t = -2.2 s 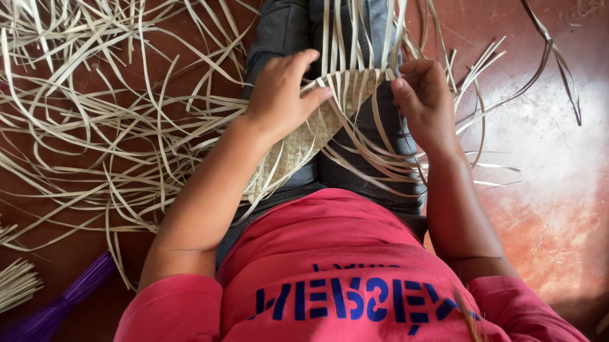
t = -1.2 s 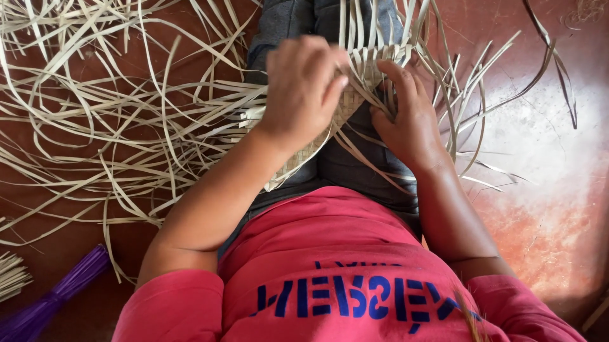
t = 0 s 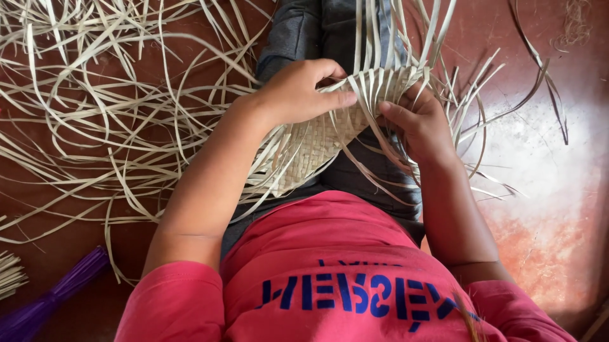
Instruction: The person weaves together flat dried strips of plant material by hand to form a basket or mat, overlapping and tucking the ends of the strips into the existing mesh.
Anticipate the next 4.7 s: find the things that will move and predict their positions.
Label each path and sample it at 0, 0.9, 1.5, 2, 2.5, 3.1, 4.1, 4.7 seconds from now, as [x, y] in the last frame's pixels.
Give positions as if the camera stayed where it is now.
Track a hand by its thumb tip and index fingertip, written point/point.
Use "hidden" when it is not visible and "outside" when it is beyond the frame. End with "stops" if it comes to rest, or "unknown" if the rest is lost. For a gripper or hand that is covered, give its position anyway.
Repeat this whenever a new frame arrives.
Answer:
woven palm mat: [322, 133] [322, 136] [332, 135] [332, 134] [332, 135] [332, 137] [326, 99] [316, 105]
left hand: [353, 93]/[347, 75] [358, 83]/[345, 98] [330, 103]/[330, 102] [335, 85]/[350, 75] [344, 86]/[349, 73] [344, 87]/[358, 52] [293, 137]/[304, 102] [287, 126]/[309, 94]
right hand: [382, 105]/[383, 86] [373, 111]/[377, 87] [374, 103]/[378, 89] [373, 104]/[379, 85] [373, 102]/[377, 84] [373, 102]/[374, 86] [379, 78]/[386, 62] [375, 74]/[379, 59]

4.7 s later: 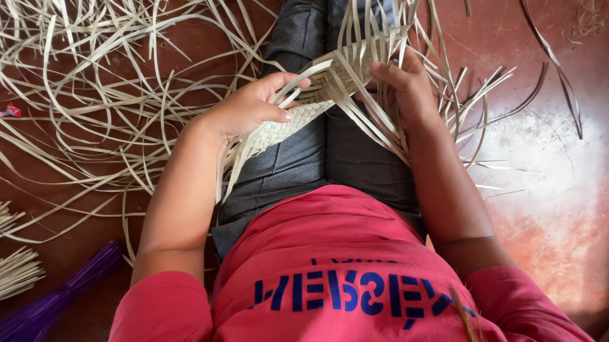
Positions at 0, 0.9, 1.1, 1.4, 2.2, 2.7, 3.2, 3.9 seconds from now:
woven palm mat: [316, 97] [315, 97] [316, 96] [315, 97] [310, 99] [308, 101] [307, 102] [367, 82]
left hand: [288, 118]/[309, 85] [284, 120]/[310, 89] [283, 121]/[311, 90] [285, 120]/[310, 89] [284, 118]/[310, 89] [281, 115]/[308, 85] [281, 115]/[307, 85] [373, 118]/[369, 111]
right hand: [374, 65]/[379, 50] [371, 68]/[379, 50] [370, 69]/[379, 51] [369, 68]/[379, 51] [369, 69]/[379, 53] [368, 70]/[378, 51] [367, 70]/[377, 51] [369, 104]/[370, 96]

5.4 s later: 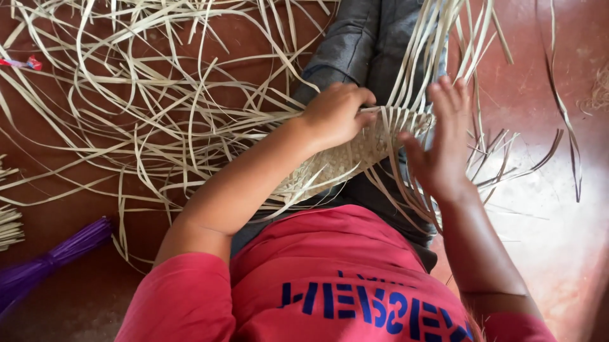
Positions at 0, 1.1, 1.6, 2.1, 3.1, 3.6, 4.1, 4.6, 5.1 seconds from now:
woven palm mat: [347, 154] [332, 156] stops
dried palm strip: hidden hidden hidden outside [284, 124] [128, 79] [307, 54] outside outside
left hand: [377, 116]/[372, 102] [243, 31]/[239, 39] [275, 22]/[265, 30] outside [298, 46]/[300, 51] [85, 38]/[86, 24] outside outside [456, 28]/[476, 4]
right hand: [410, 132]/[438, 89] [416, 127]/[398, 72] [282, 3]/[286, 8] [271, 16]/[273, 22] outside/[247, 16] outside outside [428, 35]/[438, 9] [450, 64]/[430, 68]

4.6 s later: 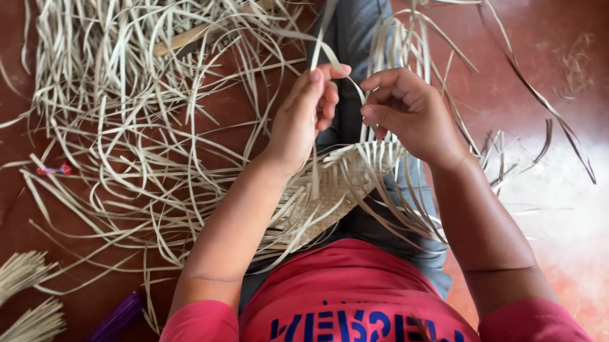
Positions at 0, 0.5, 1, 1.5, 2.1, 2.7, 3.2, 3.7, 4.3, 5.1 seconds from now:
woven palm mat: [328, 190] [328, 190] [328, 190] [320, 197] [323, 198] [319, 199] [318, 197] [318, 198] [323, 203] [321, 192]
dried palm strip: [328, 52] [342, 90] [358, 95] [350, 118] [441, 129] [410, 153] [378, 143] [378, 145] [365, 151] [373, 141]
dried palm strip: [316, 62] [318, 95] hidden hidden hidden hidden hidden hidden hidden hidden
left hand: [318, 75]/[348, 73] [377, 117]/[389, 95] [380, 139]/[377, 133] [339, 153]/[338, 147] [344, 145]/[343, 145] [352, 142]/[353, 150] [352, 150]/[353, 150] [349, 139]/[346, 142] [355, 150]/[354, 146] [340, 141]/[330, 146]
right hand: [365, 111]/[367, 89] [385, 139]/[373, 139] [389, 147]/[392, 144] [389, 142]/[391, 137] [400, 140]/[398, 135] [369, 148]/[371, 140] [385, 154]/[388, 149] [395, 160]/[396, 144] [372, 151]/[374, 148] [408, 143]/[414, 143]

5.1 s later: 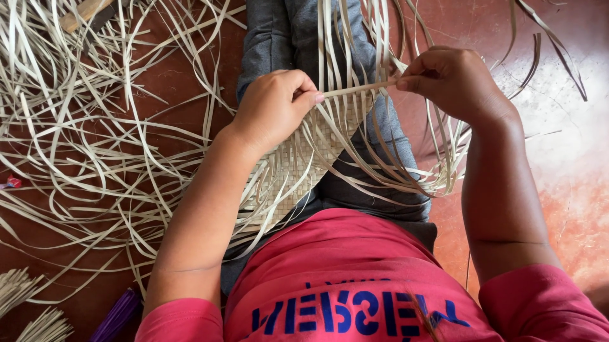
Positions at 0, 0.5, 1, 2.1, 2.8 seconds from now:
dried palm strip: [360, 88] [350, 92] [349, 91] [322, 95] [323, 95]
left hand: [322, 94]/[312, 102] [309, 96]/[311, 107] [318, 95]/[318, 107] stops
right hand: [399, 85]/[407, 83] [386, 85]/[395, 93] [384, 83]/[388, 88] [329, 94]/[330, 88] [327, 93]/[335, 91]

